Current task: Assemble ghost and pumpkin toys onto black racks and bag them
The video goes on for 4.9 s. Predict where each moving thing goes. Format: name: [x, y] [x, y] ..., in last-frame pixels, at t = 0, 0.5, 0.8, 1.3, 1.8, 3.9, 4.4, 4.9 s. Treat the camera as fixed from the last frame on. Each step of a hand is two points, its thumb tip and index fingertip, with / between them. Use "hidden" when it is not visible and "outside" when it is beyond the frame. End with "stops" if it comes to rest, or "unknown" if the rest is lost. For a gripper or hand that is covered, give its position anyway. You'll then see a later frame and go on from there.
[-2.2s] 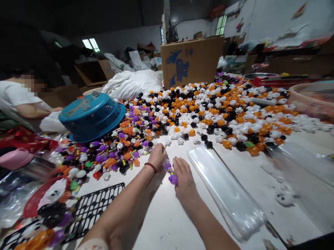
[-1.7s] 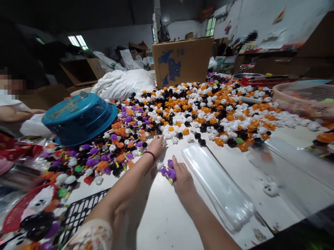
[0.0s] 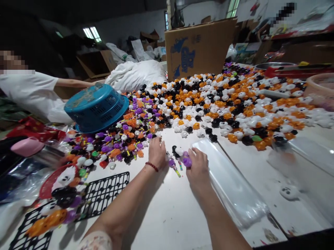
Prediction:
purple toy stick with round body: [187, 162] [188, 162] [189, 160] [190, 163] [184, 171] [174, 115] [176, 133] [181, 169]
left hand: [163, 142]/[164, 143] [179, 157]/[184, 150] [164, 132]/[164, 131] [165, 142]/[170, 147] [169, 151]/[166, 160] [184, 169]/[183, 155] [187, 177]/[189, 175] [163, 180]/[165, 172]
right hand: [190, 161]/[186, 150] [183, 162]/[186, 148] [183, 158]/[185, 149] [181, 159]/[179, 153] [177, 166]/[173, 161] [173, 118]/[173, 115] unknown

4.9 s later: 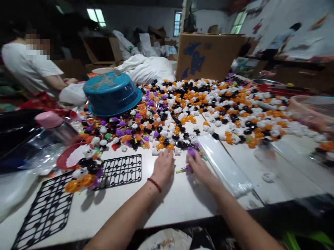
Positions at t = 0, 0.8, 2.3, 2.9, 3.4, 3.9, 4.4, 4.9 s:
purple toy stick with round body: [191, 151] [183, 189] hidden hidden hidden hidden hidden hidden
white ghost head: hidden hidden [156, 153] [138, 156] [143, 171] [152, 177] [155, 179] [156, 181]
orange toy stick: hidden hidden hidden hidden [152, 168] [160, 176] [163, 179] [163, 181]
left hand: [174, 160]/[175, 154] [167, 186]/[170, 178] [153, 158]/[154, 147] [141, 155]/[142, 154] [141, 164]/[144, 166] [149, 167]/[154, 174] [152, 169]/[156, 178] [153, 169]/[156, 181]
right hand: [185, 155]/[184, 153] [189, 194]/[183, 186] [181, 171]/[178, 162] [143, 146]/[143, 143] [155, 165]/[157, 164] [160, 175]/[165, 174] [165, 175]/[169, 177] [164, 181]/[166, 179]

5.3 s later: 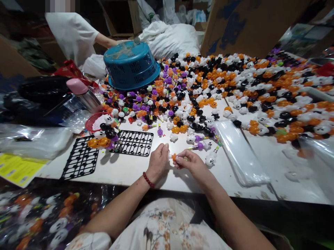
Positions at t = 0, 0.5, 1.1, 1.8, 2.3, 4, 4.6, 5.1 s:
purple toy stick: [160, 131] [160, 131] [160, 130] [187, 143] [192, 139] [183, 161] [228, 144] [228, 144]
orange pumpkin head: hidden hidden hidden [176, 128] [178, 125] [180, 158] [233, 139] [233, 139]
white ghost head: hidden hidden hidden hidden hidden hidden [176, 142] [148, 150]
left hand: [168, 145]/[167, 154] [170, 147]/[170, 160] [161, 131]/[162, 127] [181, 138]/[180, 131] [180, 132]/[180, 127] [176, 149]/[178, 157] [184, 141]/[180, 138] [147, 143]/[149, 148]
right hand: [176, 158]/[177, 159] [174, 162]/[176, 170] [191, 143]/[191, 136] [188, 148]/[188, 139] [194, 145]/[192, 133] [189, 160]/[183, 158] [188, 136]/[185, 135] [151, 130]/[148, 130]

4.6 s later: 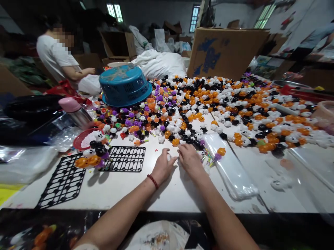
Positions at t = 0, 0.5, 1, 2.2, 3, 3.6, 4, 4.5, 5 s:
white ghost head: [169, 157] [139, 168] [134, 164] [177, 156] hidden hidden hidden hidden hidden
orange toy stick: hidden [137, 143] [148, 153] [183, 158] hidden hidden hidden hidden hidden
white ghost head: hidden hidden hidden [156, 134] [136, 154] [153, 157] [156, 156] hidden hidden
orange toy stick: hidden hidden hidden hidden [151, 133] [158, 163] [161, 164] hidden hidden
black toy stick: hidden hidden hidden hidden hidden hidden hidden [141, 134] [160, 153]
left hand: [176, 157]/[172, 153] [139, 160]/[141, 165] [131, 156]/[134, 164] [167, 143]/[165, 139] [135, 145]/[138, 152] [149, 149]/[153, 155] [155, 153]/[160, 163] [144, 139]/[142, 137] [155, 139]/[157, 136]
right hand: [180, 151]/[176, 149] [144, 145]/[141, 146] [152, 155]/[150, 155] [182, 159]/[181, 156] [154, 140]/[152, 139] [163, 165]/[159, 162] [164, 165]/[160, 166] [166, 158]/[164, 151] [161, 157]/[160, 146]

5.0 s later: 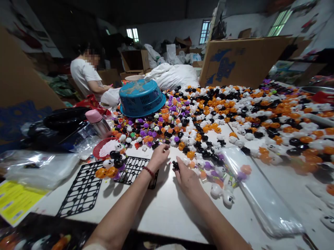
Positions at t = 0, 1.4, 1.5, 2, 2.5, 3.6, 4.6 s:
black toy stick: [176, 166] [191, 183] [198, 185] [195, 192] [201, 203] [194, 227] [201, 188]
purple toy stick: hidden [186, 173] [189, 177] [187, 188] [188, 194] [185, 222] [188, 188]
orange pumpkin head: hidden [180, 158] [180, 158] [180, 158] [171, 187] [179, 211] [179, 182]
left hand: [170, 150]/[172, 148] [178, 152]/[178, 153] [175, 154]/[176, 151] [184, 160]/[182, 156] [173, 185]/[175, 183] [176, 202]/[177, 215] [173, 152]/[172, 149]
right hand: [177, 171]/[175, 158] [191, 183]/[187, 166] [193, 185]/[189, 170] [188, 195]/[186, 194] [192, 204]/[188, 193] [186, 225]/[187, 235] [193, 195]/[195, 180]

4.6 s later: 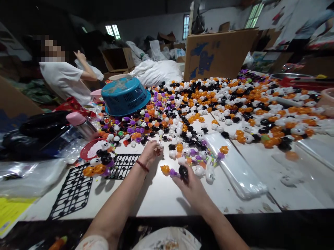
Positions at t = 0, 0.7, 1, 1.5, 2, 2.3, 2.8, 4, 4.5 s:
black toy stick: [183, 171] [174, 171] [188, 167] [192, 166] [184, 173] [184, 178] [182, 185] hidden hidden
white ghost head: hidden hidden [171, 137] [167, 139] [169, 166] [173, 172] [177, 176] hidden hidden
black toy stick: hidden hidden hidden hidden hidden hidden hidden [190, 158] [180, 165]
orange pumpkin head: hidden hidden hidden hidden hidden hidden hidden [173, 151] [172, 163]
left hand: [160, 144]/[158, 142] [171, 158]/[173, 164] [172, 142]/[176, 136] [174, 139]/[171, 138] [168, 155]/[172, 162] [173, 160]/[174, 169] [176, 166]/[176, 178] [176, 142]/[174, 145] [173, 155]/[174, 162]
right hand: [176, 177]/[178, 165] [181, 175]/[172, 164] [183, 173]/[181, 172] [186, 168]/[188, 176] [185, 176]/[177, 168] [191, 182]/[180, 170] [185, 189]/[178, 189] [193, 162]/[190, 156] [184, 170]/[179, 162]

